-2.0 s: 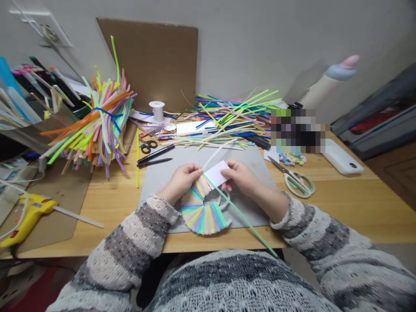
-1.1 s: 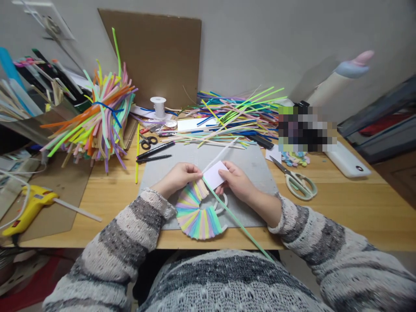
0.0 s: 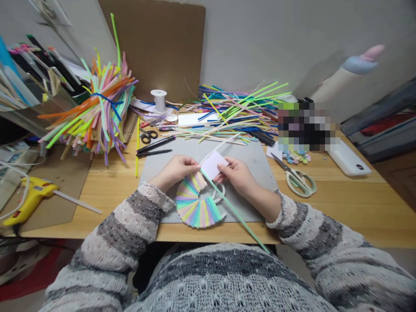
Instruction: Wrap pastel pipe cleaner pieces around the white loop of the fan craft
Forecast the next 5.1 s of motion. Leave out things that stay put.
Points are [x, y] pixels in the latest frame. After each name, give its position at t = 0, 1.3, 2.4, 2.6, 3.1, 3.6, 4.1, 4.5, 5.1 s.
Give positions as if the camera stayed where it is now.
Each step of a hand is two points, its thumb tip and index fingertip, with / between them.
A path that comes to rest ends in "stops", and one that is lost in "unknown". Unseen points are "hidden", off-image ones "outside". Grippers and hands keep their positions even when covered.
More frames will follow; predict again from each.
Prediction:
pastel pipe cleaner fan craft with white loop: [196, 208] [193, 202] [180, 214] [178, 214] [177, 216] [177, 216] [176, 217] [176, 217] [185, 205]
small white card: [214, 166] [210, 158] [217, 190] [214, 185] [213, 187] hidden hidden hidden [204, 160]
mint green pipe cleaner: [233, 209] [232, 197] [242, 177] [244, 173] [207, 180] [205, 177] [204, 178] [201, 180] [200, 164]
left hand: [203, 168]/[199, 170] [199, 163]/[194, 164] [199, 185]/[201, 189] [198, 182]/[200, 186] [198, 182]/[197, 186] [197, 183]/[195, 186] [198, 183]/[194, 185] [196, 180]/[195, 184] [193, 163]/[192, 166]
right hand: [215, 165]/[215, 164] [208, 177]/[211, 182] [204, 184]/[208, 182] [206, 176]/[212, 175] [210, 187]/[201, 183] [206, 185]/[202, 183] [204, 184]/[199, 183] [204, 181]/[200, 181] [232, 176]/[208, 168]

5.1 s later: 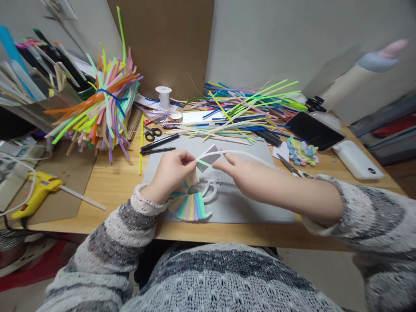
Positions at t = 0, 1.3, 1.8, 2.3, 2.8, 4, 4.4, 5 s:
pastel pipe cleaner fan craft with white loop: [188, 205] [193, 206] [190, 206] [191, 205] [194, 193] [189, 212] [181, 214] [181, 213]
small white card: [209, 159] [210, 158] [210, 159] [210, 158] [206, 150] [222, 190] [216, 187] [211, 180]
mint green pipe cleaner: [204, 163] [204, 168] [204, 168] [204, 169] [202, 161] [204, 190] [203, 175] [201, 167]
left hand: [197, 162]/[196, 165] [200, 167]/[200, 168] [201, 165]/[201, 167] [203, 164]/[200, 167] [197, 152]/[193, 155] [206, 179]/[200, 180] [207, 181]/[203, 183] [201, 175]/[198, 177]
right hand: [237, 176]/[213, 168] [204, 168]/[203, 172] [201, 168]/[206, 173] [199, 166]/[205, 173] [209, 165]/[210, 169] [212, 188]/[216, 190] [204, 171]/[203, 167] [204, 169]/[200, 162]

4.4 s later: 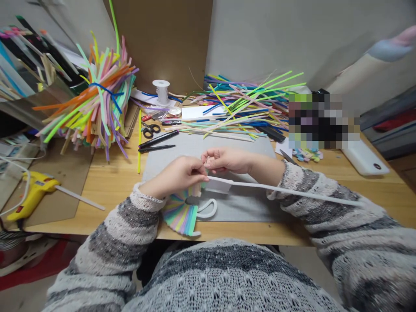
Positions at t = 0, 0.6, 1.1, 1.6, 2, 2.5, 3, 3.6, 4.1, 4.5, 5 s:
small white card: [218, 185] [213, 178] [213, 175] [212, 168] [211, 166] hidden hidden [211, 169] [213, 169] [213, 169] hidden
mint green pipe cleaner: [204, 173] [202, 165] [206, 168] [204, 161] [204, 158] [204, 164] [207, 163] [203, 157] [203, 160] [203, 159] [204, 164]
left hand: [208, 179]/[204, 182] [202, 173]/[199, 175] [203, 172]/[199, 175] [201, 167]/[199, 169] [200, 165]/[198, 167] [200, 167]/[198, 168] stops
right hand: [205, 169]/[204, 165] [205, 167]/[201, 160] [229, 171]/[222, 169] [238, 172]/[224, 150] [356, 187]/[325, 139] [210, 166]/[209, 167] [214, 166]/[206, 166] [214, 163]/[208, 165] [203, 155]/[201, 156] [204, 152]/[201, 149] [205, 161]/[205, 162]

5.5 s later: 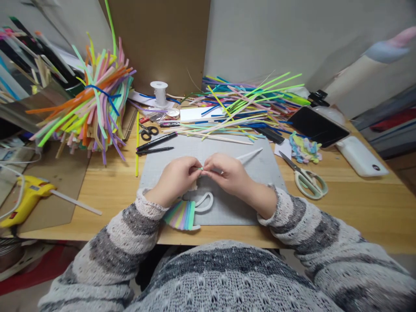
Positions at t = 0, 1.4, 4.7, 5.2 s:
pastel pipe cleaner fan craft with white loop: [183, 213] [182, 213] [183, 201] [189, 210]
left hand: [201, 171]/[200, 173] [200, 173]/[202, 173] [186, 151]/[185, 145] [204, 169]/[202, 169]

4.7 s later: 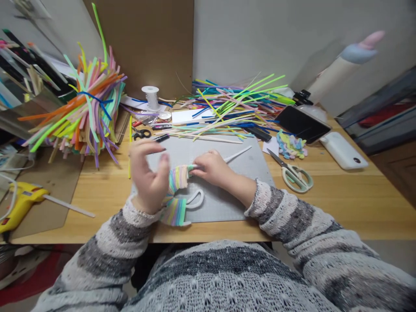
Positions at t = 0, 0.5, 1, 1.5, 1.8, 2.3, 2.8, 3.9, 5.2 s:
pastel pipe cleaner fan craft with white loop: [176, 201] [180, 209] stops
large scissors with pale green handles: [292, 173] [292, 173] [292, 173] [289, 172] [288, 172] [289, 172] [318, 156] [240, 176] [246, 168]
left hand: [173, 152]/[173, 147] [194, 168]/[192, 169] stops
right hand: [190, 173]/[196, 172] [191, 172]/[196, 171] [220, 161]/[217, 162] unknown

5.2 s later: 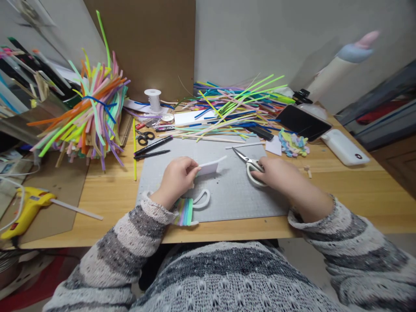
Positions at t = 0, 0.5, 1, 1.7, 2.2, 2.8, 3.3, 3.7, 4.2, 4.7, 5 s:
pastel pipe cleaner fan craft with white loop: [187, 210] [187, 210] [186, 210] [194, 212] [193, 213] [194, 211] [194, 206] [193, 206] [193, 206] [193, 207] [193, 213]
small white card: [208, 169] [208, 169] [208, 169] [212, 158] [208, 158] [211, 159] [217, 153] stops
mint green pipe cleaner: hidden hidden hidden [201, 170] [203, 173] [203, 173] [201, 168] [202, 168] [201, 167] [200, 168] [205, 178]
large scissors with pale green handles: [251, 166] [252, 167] [242, 167] [255, 172] stops
left hand: [199, 169]/[197, 171] [199, 168]/[197, 170] [199, 169]/[196, 171] [201, 161]/[196, 165] [201, 166]/[195, 168] [201, 167]/[195, 168] [197, 163]/[191, 164] [197, 163]/[192, 164] [198, 162]/[192, 163] [198, 163]/[193, 164] [203, 172]/[198, 172]
right hand: [253, 171]/[261, 171] [255, 169]/[260, 171] [239, 173]/[239, 169] [202, 163]/[196, 173] [203, 165]/[201, 171] [210, 160]/[210, 164] [215, 155]/[219, 162] [203, 175]/[203, 180] [202, 174]/[204, 182] [204, 172]/[206, 178] [204, 173]/[205, 172]

